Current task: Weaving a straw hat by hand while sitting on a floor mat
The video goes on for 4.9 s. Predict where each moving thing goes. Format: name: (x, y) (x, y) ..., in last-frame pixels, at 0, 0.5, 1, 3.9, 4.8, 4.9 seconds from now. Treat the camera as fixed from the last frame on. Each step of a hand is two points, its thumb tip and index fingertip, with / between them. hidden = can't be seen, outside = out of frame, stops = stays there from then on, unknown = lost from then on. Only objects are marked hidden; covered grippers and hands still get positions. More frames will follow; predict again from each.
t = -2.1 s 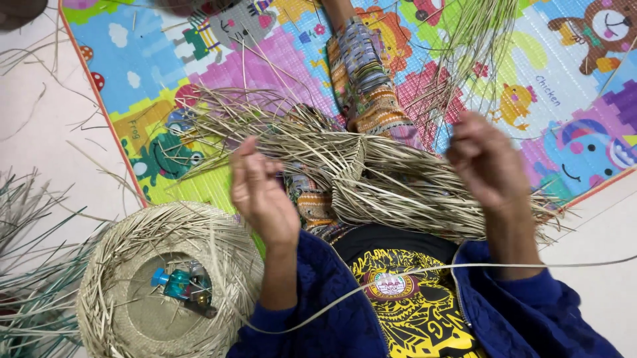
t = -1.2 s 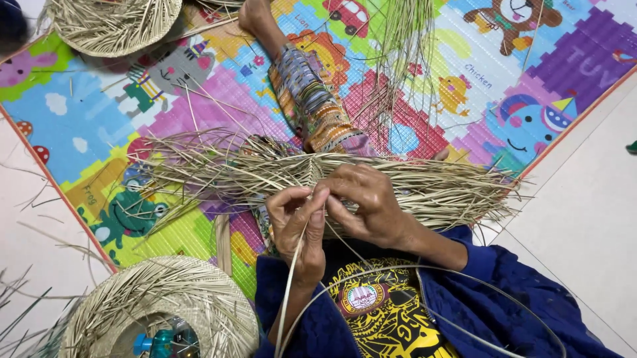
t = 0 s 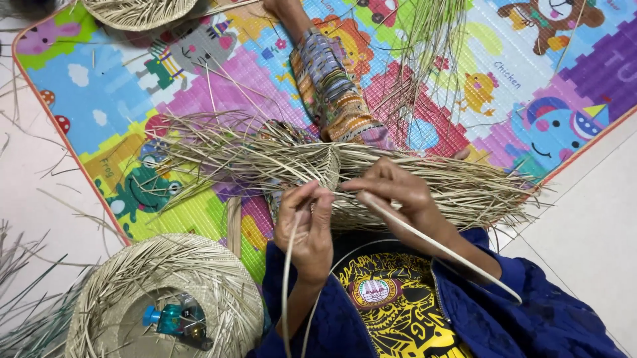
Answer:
long straw strip: (343, 259) (334, 256) (336, 249) (353, 127) (334, 214) (334, 219)
left hand: (327, 198)/(317, 184) (278, 189)/(271, 191) (238, 185)/(229, 189) (271, 213)/(271, 216) (330, 217)/(336, 214) (330, 222)/(336, 219)
right hand: (364, 194)/(351, 184) (348, 221)/(344, 225) (348, 202)/(351, 210) (427, 130)/(424, 131) (340, 222)/(338, 218) (337, 227)/(335, 224)

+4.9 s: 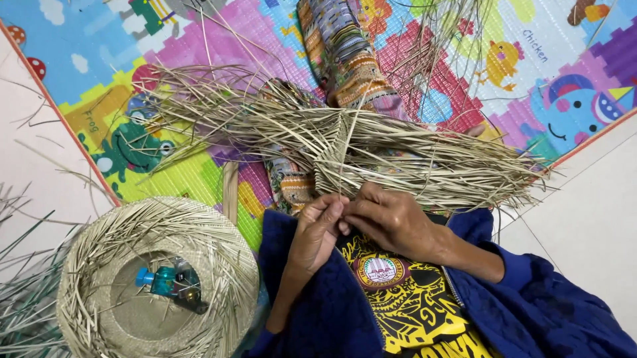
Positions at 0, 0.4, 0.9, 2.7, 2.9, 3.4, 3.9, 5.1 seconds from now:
partly woven straw hat with loose strands: (335, 147) (335, 147) (331, 143) (325, 148) (324, 148) (314, 144) (311, 142) (309, 135)
long straw strip: (343, 204) (291, 198) (323, 119) hidden hidden hidden hidden hidden
left hand: (337, 205)/(343, 202) (97, 249)/(97, 240) (254, 185)/(255, 176) (311, 165)/(309, 160) (308, 166)/(304, 167) (297, 159)/(289, 168) (294, 157)/(288, 164) (293, 148)/(292, 155)
right hand: (348, 216)/(346, 212) (377, 183)/(371, 176) (347, 125)/(345, 124) (592, 65)/(585, 83) (484, 99)/(475, 115) (452, 123)/(457, 137) (451, 123)/(455, 131) (431, 155)/(423, 174)

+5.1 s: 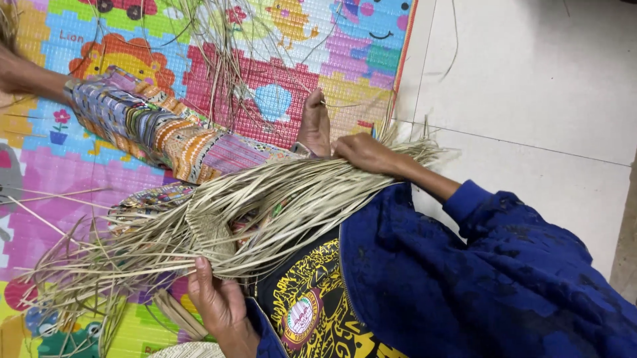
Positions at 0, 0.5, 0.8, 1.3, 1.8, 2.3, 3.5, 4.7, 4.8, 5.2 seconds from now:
partly woven straw hat with loose strands: (211, 231) (212, 224) (220, 223) (208, 221) (231, 221) (230, 224) (209, 270) (221, 233) (243, 217) (224, 236)
long straw strip: hidden hidden hidden hidden hidden hidden hidden hidden outside (224, 326)
left hand: (199, 263)/(205, 266) (200, 255)/(204, 268) (211, 254)/(215, 262) (198, 254)/(207, 250) (225, 245)/(227, 252) (231, 249)/(235, 248) (219, 283)/(232, 273) (218, 247)/(247, 242) (263, 225)/(260, 221) (232, 266)/(232, 250)
right hand: (335, 144)/(344, 161) (305, 120)/(319, 127) (321, 127)/(331, 139) (318, 148)/(322, 146) (314, 112)/(318, 108) (322, 103)/(328, 107) (255, 311)/(235, 309) (206, 330)/(210, 322) outside (228, 263)/(210, 265)

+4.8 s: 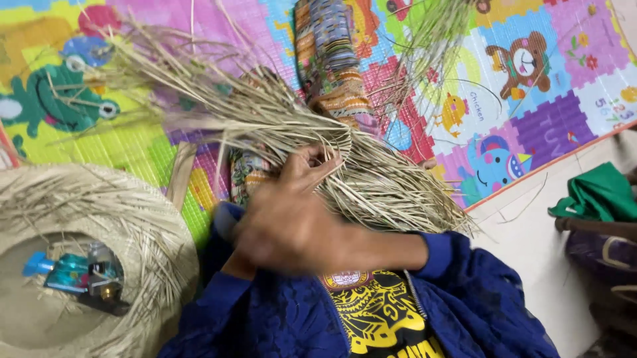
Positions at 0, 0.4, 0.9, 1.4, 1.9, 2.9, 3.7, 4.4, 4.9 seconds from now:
partly woven straw hat with loose strands: (333, 144) (337, 138) (331, 143) (331, 147) (327, 137) (318, 139) (337, 133) (333, 132) (337, 137)
long straw strip: (224, 149) (254, 190) (286, 168) hidden hidden (282, 223) (237, 243) (236, 246) (242, 220)
left hand: (342, 162)/(337, 159) (316, 160)/(316, 152) (315, 164)/(307, 163) (302, 165)/(309, 168) (299, 154)/(305, 160) (285, 151)/(291, 156) (318, 170)/(320, 173) stops
right hand: (235, 229)/(241, 237) (344, 154)/(345, 140) (335, 183)/(337, 178) (333, 206)/(342, 191) (318, 221)/(318, 190) (327, 220)/(310, 190) (362, 179)/(348, 162) (333, 178)/(334, 171) (341, 184)/(342, 177)

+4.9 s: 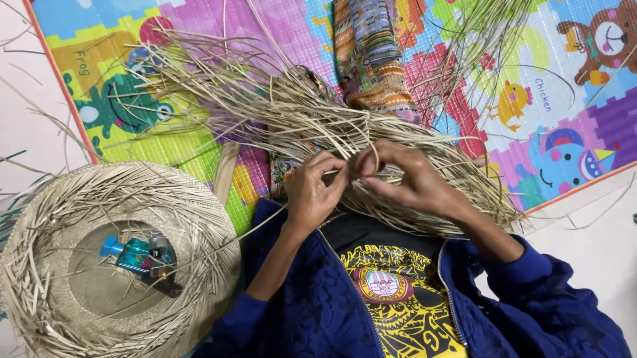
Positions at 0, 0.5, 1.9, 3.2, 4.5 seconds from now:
partly woven straw hat with loose strands: (358, 137) (360, 141) (360, 139) (371, 140) (370, 141)
long straw strip: (269, 219) (275, 215) (273, 207) (289, 220) (287, 226)
left hand: (344, 168)/(346, 170) (351, 172)/(353, 171) (351, 170)/(354, 177) (361, 169)/(360, 177) (360, 167)/(355, 181)
right hand: (363, 184)/(363, 177) (366, 182)/(366, 181) (367, 166)/(372, 164) (376, 185)/(381, 179) (391, 191)/(398, 179)

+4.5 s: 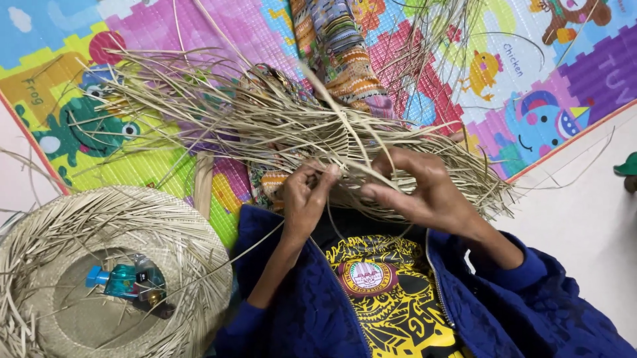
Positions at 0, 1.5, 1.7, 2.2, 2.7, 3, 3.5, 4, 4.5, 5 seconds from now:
partly woven straw hat with loose strands: (340, 141) (336, 143) (336, 144) (337, 144) (340, 152) (342, 148) (339, 147) (328, 144) (322, 143) (330, 142)
long straw strip: (267, 237) (266, 235) (266, 236) (262, 243) (263, 242) (262, 237) (262, 227) (260, 231) (243, 246) (251, 255)
left hand: (335, 168)/(332, 183) (336, 175)/(332, 172) (340, 178)/(338, 175) (334, 173)/(337, 178) (339, 183)/(336, 191) (337, 173)/(335, 180) (335, 187)/(327, 184) (326, 185)/(319, 179) (307, 188)/(289, 168) (320, 184)/(316, 168)
right hand: (366, 191)/(372, 179) (345, 170)/(351, 164) (337, 171)/(344, 164) (356, 170)/(355, 159) (349, 192)/(353, 192) (346, 186)/(352, 187) (341, 175)/(343, 176) (333, 174)/(334, 159) (333, 180)/(337, 174) (347, 184)/(344, 171)

